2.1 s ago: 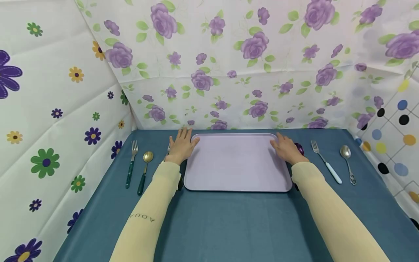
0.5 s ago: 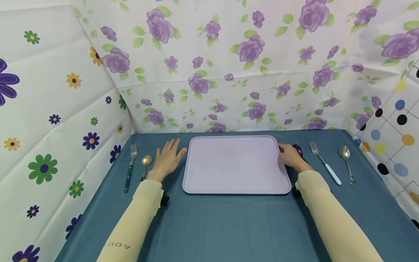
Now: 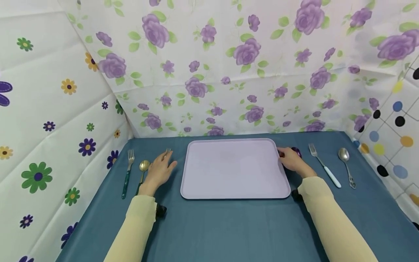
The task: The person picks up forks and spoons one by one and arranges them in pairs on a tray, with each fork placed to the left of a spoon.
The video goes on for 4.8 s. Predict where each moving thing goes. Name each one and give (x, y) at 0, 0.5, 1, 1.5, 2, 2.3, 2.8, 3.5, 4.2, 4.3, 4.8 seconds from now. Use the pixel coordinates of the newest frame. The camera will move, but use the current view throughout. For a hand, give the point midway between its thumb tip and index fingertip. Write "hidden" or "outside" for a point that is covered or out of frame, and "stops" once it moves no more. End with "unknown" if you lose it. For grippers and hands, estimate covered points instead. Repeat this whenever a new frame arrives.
fork with cream handle: (163, 167) (163, 167) (163, 167) (163, 167) (162, 168) (162, 168) (167, 164) (183, 165) (189, 163) stops
left hand: (172, 155) (168, 157) (165, 159) (163, 164) (164, 164) (164, 164) (169, 159) (185, 158) (190, 155) stops

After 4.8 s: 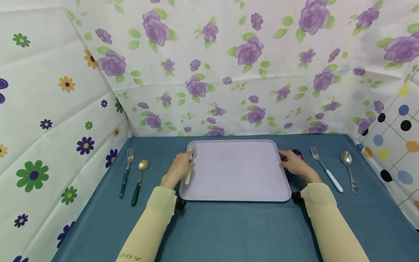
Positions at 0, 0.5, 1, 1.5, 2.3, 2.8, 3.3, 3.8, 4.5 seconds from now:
left hand: (192, 155) (193, 157) (193, 159) (193, 161) (194, 162) (189, 158) (184, 156) (175, 156) (158, 158)

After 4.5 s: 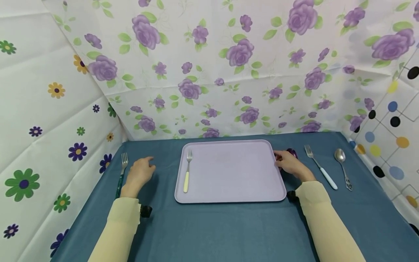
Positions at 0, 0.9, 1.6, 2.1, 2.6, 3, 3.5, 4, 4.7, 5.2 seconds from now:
gold spoon with dark green handle: (134, 187) (134, 187) (133, 187) (133, 187) (132, 187) (131, 187) (131, 187) (140, 183) (151, 177) (156, 173)
left hand: (153, 161) (140, 169) (136, 176) (136, 179) (134, 180) (135, 182) (134, 183) (142, 174) (153, 169) (156, 165)

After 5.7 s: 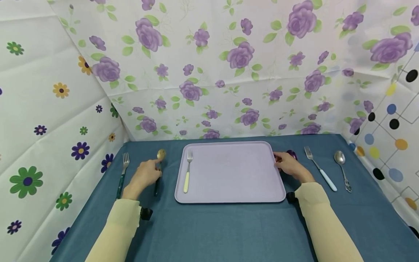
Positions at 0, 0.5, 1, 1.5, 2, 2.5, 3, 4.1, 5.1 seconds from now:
gold spoon with dark green handle: (158, 172) (161, 171) (164, 169) (169, 167) (177, 167) (182, 167) (187, 167) (196, 169) (197, 171)
left hand: (160, 164) (162, 164) (165, 162) (170, 160) (178, 159) (183, 158) (187, 160) (196, 165) (196, 170)

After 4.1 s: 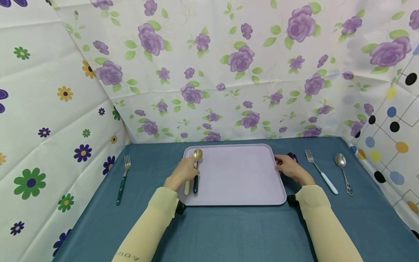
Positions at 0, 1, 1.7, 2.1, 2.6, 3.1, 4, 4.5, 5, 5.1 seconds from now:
left hand: (197, 168) (197, 172) (197, 172) (197, 172) (197, 171) (197, 171) (196, 166) (187, 160) (177, 160) (176, 160)

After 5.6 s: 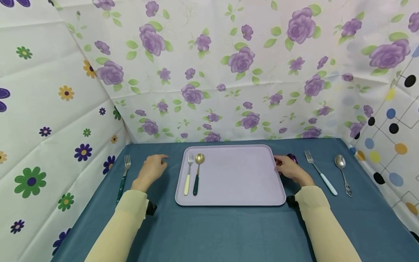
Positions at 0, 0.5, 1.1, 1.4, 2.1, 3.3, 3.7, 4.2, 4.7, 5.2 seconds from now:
left hand: (165, 159) (150, 155) (142, 156) (138, 159) (133, 161) (124, 171) (125, 172) (125, 172) (127, 170) (136, 167)

